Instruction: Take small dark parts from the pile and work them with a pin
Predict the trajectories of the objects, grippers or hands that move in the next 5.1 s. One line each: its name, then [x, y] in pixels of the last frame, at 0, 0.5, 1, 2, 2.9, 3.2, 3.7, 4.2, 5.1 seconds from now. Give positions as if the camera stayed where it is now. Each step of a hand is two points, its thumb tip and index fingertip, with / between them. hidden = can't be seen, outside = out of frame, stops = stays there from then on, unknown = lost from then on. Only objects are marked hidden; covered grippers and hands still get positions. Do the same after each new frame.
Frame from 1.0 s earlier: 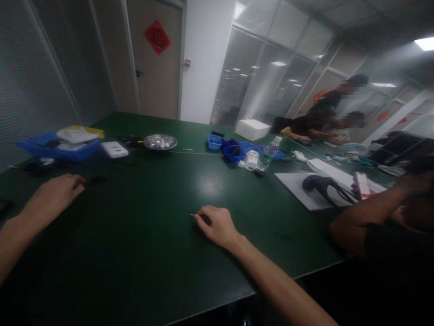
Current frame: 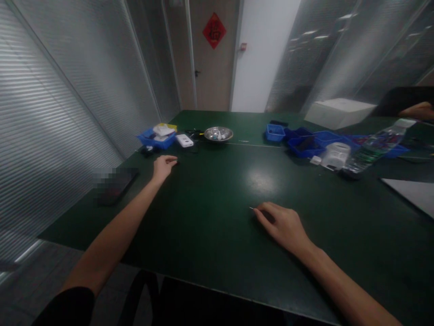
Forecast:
thin metal pin: [252, 209] [250, 208] [252, 209] [250, 210] [252, 217] [251, 216] [250, 214] [252, 214] [252, 219]
small black plastic casing: [178, 161] [176, 163] [178, 162] [214, 186] [241, 212] [239, 213] [236, 210] [233, 214] [236, 213]
left hand: [175, 162]/[175, 159] [178, 163]/[176, 160] [175, 166]/[179, 164] [216, 189]/[220, 188] [246, 218]/[254, 200] [245, 219]/[254, 200] [246, 214]/[249, 214] [241, 217]/[244, 219] [245, 220]/[248, 216]
right hand: [256, 212]/[256, 214] [256, 212]/[256, 214] [256, 212]/[256, 214] [256, 213]/[255, 215] [253, 219]/[252, 218] [254, 219]/[254, 220] [256, 216]/[253, 216] [250, 221]/[248, 216] [261, 221]/[260, 223]

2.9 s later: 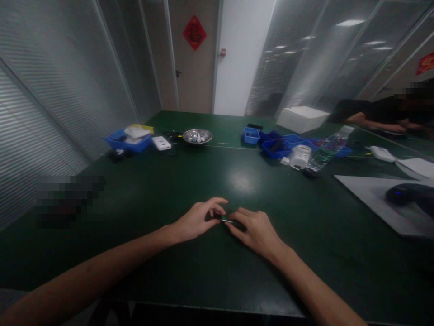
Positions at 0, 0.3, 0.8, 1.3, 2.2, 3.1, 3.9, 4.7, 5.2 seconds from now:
small black plastic casing: [218, 216] [216, 218] [213, 215] [209, 219] [212, 218] [212, 219] [214, 221] [148, 168] [149, 169]
tiny green circuit board: [223, 218] [222, 219] hidden hidden [219, 220] [217, 219] hidden [146, 175] [146, 175]
left hand: [222, 223]/[229, 204] [221, 224]/[230, 204] [222, 219]/[225, 218] [217, 223]/[220, 224] [220, 225]/[224, 221] [220, 225]/[223, 221] [215, 227]/[221, 223] [143, 168]/[144, 162] [130, 168]/[138, 158]
right hand: [229, 224]/[229, 222] [230, 223]/[230, 223] [231, 220]/[229, 219] [226, 226]/[224, 220] [236, 224]/[236, 226] [236, 217]/[234, 218] [232, 219]/[231, 221] stops

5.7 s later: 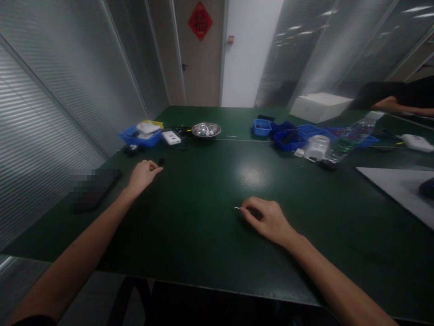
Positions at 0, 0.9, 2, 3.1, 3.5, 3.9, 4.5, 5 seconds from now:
small black plastic casing: [161, 162] [161, 162] [159, 161] [171, 163] [176, 165] [226, 212] stops
tiny green circuit board: [161, 168] [163, 159] hidden hidden hidden hidden [229, 209] [229, 211]
left hand: [162, 169]/[158, 171] [163, 159]/[161, 158] [159, 160]/[155, 158] [161, 164]/[160, 160] [176, 167]/[178, 166] [231, 215]/[235, 216] [229, 215]/[234, 209] [233, 217]/[236, 214]

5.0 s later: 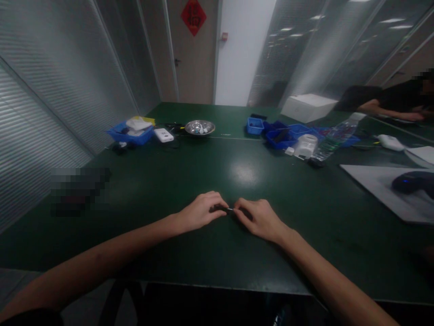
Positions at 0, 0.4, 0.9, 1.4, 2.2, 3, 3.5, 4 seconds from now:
thin metal pin: [231, 209] [229, 202] [233, 212] [222, 208] [233, 204] stops
small black plastic casing: [220, 207] [220, 207] [218, 209] [215, 209] [214, 210] [158, 162] stops
tiny green circuit board: [224, 209] [223, 210] [223, 210] [219, 211] hidden [154, 169] stops
left hand: [228, 215]/[230, 212] [226, 217]/[232, 203] [225, 216]/[228, 211] [224, 216]/[224, 212] [215, 215]/[221, 213] [152, 160]/[157, 152] [145, 159]/[153, 146] [152, 166]/[157, 165]

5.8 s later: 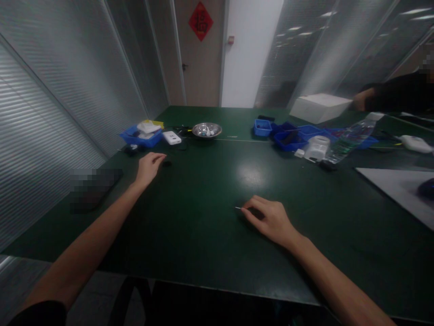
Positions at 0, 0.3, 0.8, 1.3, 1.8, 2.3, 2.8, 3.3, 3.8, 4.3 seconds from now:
small black plastic casing: [167, 163] [167, 163] [167, 163] [167, 164] [168, 162] [166, 165] [168, 166] [227, 208] stops
tiny green circuit board: [165, 158] hidden hidden hidden hidden hidden hidden [230, 211] [228, 212] hidden
left hand: [164, 158]/[167, 157] [165, 160]/[167, 158] [167, 162]/[169, 161] [166, 164]/[166, 161] [168, 167]/[171, 164] [169, 166]/[170, 160] [175, 168]/[175, 166] [227, 212]/[234, 207] [226, 216]/[235, 204] [228, 218]/[236, 204]
right hand: [246, 211]/[245, 212] [245, 211]/[245, 212] [245, 211]/[245, 212] [245, 211]/[245, 212] [245, 212]/[245, 213] [245, 212]/[244, 213] [243, 213]/[244, 214] [242, 215]/[242, 217] [242, 215]/[242, 216] [236, 213]/[237, 216]

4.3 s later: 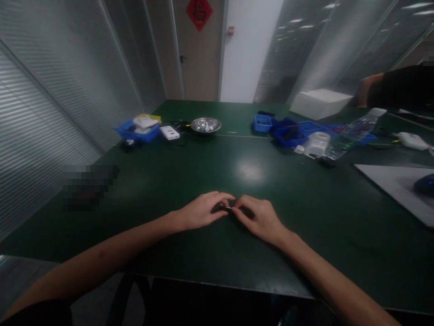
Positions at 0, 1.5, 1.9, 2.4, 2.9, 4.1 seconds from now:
small black plastic casing: [224, 206] [154, 158] [154, 158] [154, 158] [155, 157] [228, 205]
left hand: [228, 215]/[236, 201] [146, 161]/[146, 160] [152, 156]/[151, 152] [156, 157]/[154, 154] [155, 156]/[157, 153] [229, 210]/[236, 204]

